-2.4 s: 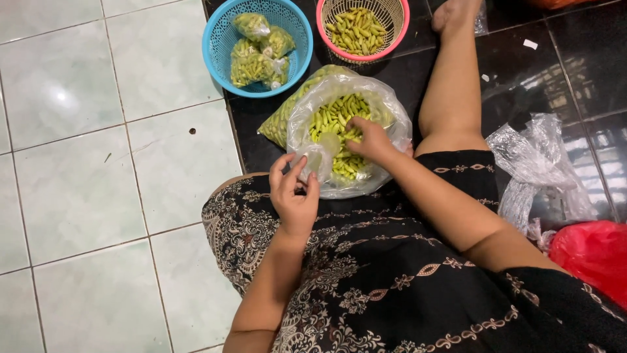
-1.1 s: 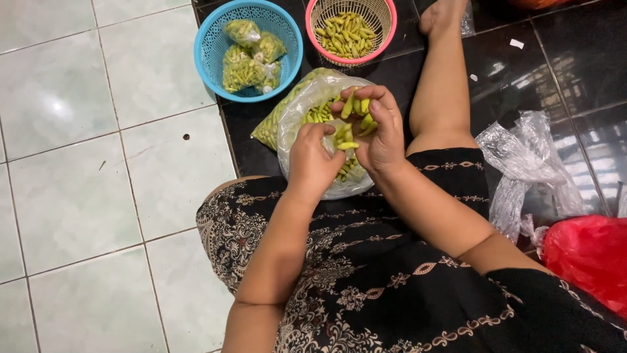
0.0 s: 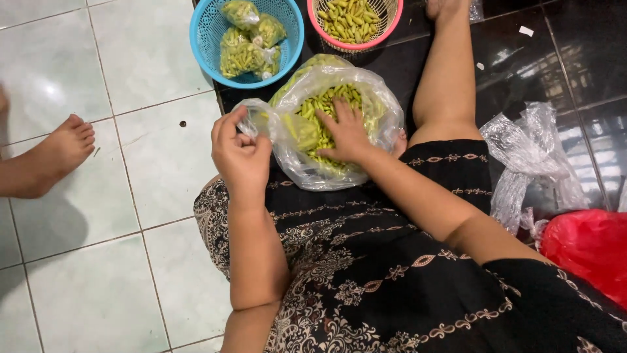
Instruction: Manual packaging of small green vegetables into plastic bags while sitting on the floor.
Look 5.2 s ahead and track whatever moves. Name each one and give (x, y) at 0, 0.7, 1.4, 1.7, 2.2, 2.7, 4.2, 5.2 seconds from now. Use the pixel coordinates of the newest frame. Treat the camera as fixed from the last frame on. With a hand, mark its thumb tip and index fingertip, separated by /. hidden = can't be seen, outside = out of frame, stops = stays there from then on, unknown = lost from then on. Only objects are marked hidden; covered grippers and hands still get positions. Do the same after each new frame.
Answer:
small clear bag of green chilies: (281, 126) (289, 136) (291, 137) (290, 140) (295, 144) (322, 131) (334, 119) (286, 124)
handful of green chilies: hidden hidden hidden (341, 138) (360, 118) (353, 100) (342, 104) hidden
left hand: (257, 140)/(242, 110) (271, 150)/(263, 121) (273, 153)/(267, 125) (271, 155)/(265, 127) (281, 159)/(276, 129) (322, 136)/(319, 112) (331, 129)/(327, 103) (267, 131)/(259, 98)
right hand: (317, 154)/(316, 112) (326, 170)/(323, 130) (331, 169)/(325, 140) (335, 162)/(333, 139) (363, 103)/(356, 98) (366, 78)/(350, 73) (358, 76)/(355, 77) (344, 81)/(337, 75)

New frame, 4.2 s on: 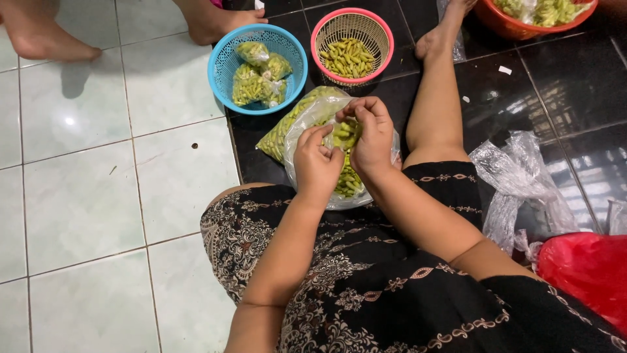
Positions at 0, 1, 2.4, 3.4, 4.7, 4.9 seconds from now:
small clear bag of green chilies: (338, 142) (295, 145) (287, 149) (302, 151) stops
handful of green chilies: hidden hidden hidden hidden (336, 165) (342, 149)
left hand: (335, 151)/(332, 129) (278, 151)/(272, 122) (263, 159)/(260, 130) (289, 151)/(282, 135) (291, 159)/(285, 145) (295, 155)/(291, 139)
right hand: (360, 106)/(357, 107) (348, 111)/(341, 106) (319, 180)/(319, 174) (341, 191)/(328, 160) (331, 174)/(330, 158) (336, 152)/(334, 143)

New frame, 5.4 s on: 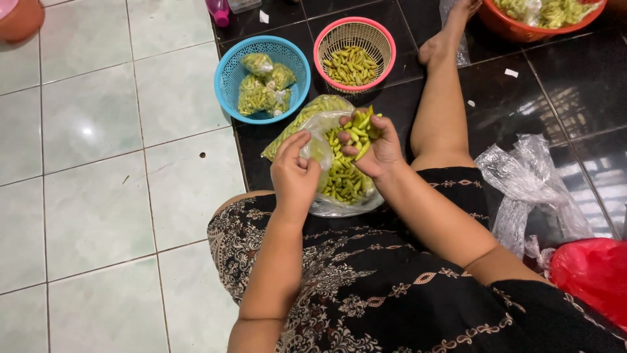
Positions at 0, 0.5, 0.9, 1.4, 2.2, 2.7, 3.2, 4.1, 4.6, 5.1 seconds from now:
small clear bag of green chilies: (317, 155) (329, 158) (331, 167) (330, 165) (331, 163) (328, 161) (322, 153) (322, 133) (310, 150) (294, 138)
handful of green chilies: (362, 131) (352, 121) (343, 132) (338, 138) (326, 148) hidden hidden hidden hidden hidden
left hand: (309, 160)/(308, 135) (325, 156)/(321, 133) (323, 157)/(321, 136) (321, 159)/(323, 137) (315, 157)/(318, 137) (313, 155)/(318, 137) (300, 140)/(314, 134) (338, 167)/(316, 136) (320, 151)/(324, 157) (306, 150)/(315, 144)
right hand: (376, 117)/(361, 114) (363, 110)/(354, 101) (359, 114)/(348, 106) (364, 115)/(345, 112) (349, 114)/(336, 111) (335, 135)/(334, 130) (329, 160)/(324, 141) (334, 130)/(346, 123) (333, 179)/(318, 101) (295, 152)/(303, 152)

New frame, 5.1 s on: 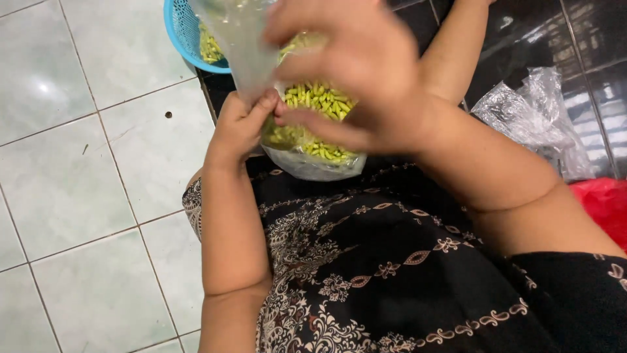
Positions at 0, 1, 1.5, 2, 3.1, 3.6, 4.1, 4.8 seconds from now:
small clear bag of green chilies: (260, 88) (281, 118) (285, 94) (271, 86) (294, 124) (294, 119) (295, 122) (302, 116)
left hand: (276, 103)/(286, 93) (280, 123)/(274, 120) (249, 56)/(245, 59) (257, 75)/(258, 73) (303, 130)/(295, 116) (322, 146)/(306, 118) (325, 151)/(309, 123) (324, 146)/(297, 93)
right hand: (247, 107)/(256, 106) (338, 54)/(343, 43) (260, 103)/(264, 121) (277, 90)/(279, 104) (293, 105)/(296, 101) (294, 107)/(302, 98) (298, 112)/(309, 106) (297, 91)/(295, 95)

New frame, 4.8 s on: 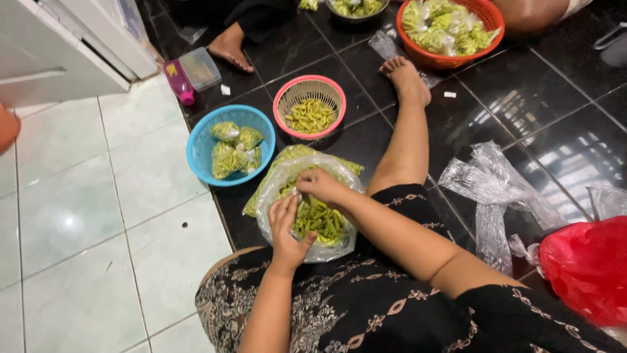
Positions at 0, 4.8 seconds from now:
small clear bag of green chilies: (302, 208) (193, 135)
left hand: (320, 232)/(296, 191) (204, 258)/(178, 240)
right hand: (297, 188)/(296, 191) (485, 133)/(489, 123)

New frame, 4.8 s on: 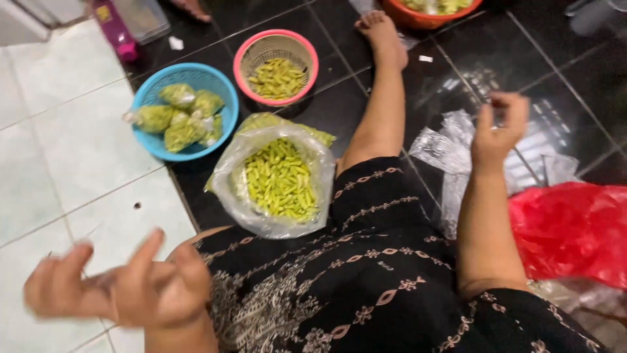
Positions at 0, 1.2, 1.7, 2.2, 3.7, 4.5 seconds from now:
bunch of empty clear plastic bags: (451, 157) (520, 153) (596, 133) (488, 91) (463, 110) (463, 110)
red plastic bag: (570, 230) (570, 230) (570, 230) (570, 230) outside outside
knotted clear plastic scrap: hidden hidden (509, 218) (509, 218) (509, 218) outside
left hand: (192, 270)/(158, 251) (197, 195)/(198, 193) (200, 189)/(201, 187) (215, 193)/(214, 190) (543, 191)/(543, 179) (543, 211)/(541, 187)
right hand: (490, 115)/(497, 106) (528, 155)/(531, 156) (599, 136)/(605, 128) (484, 109)/(484, 102) outside outside

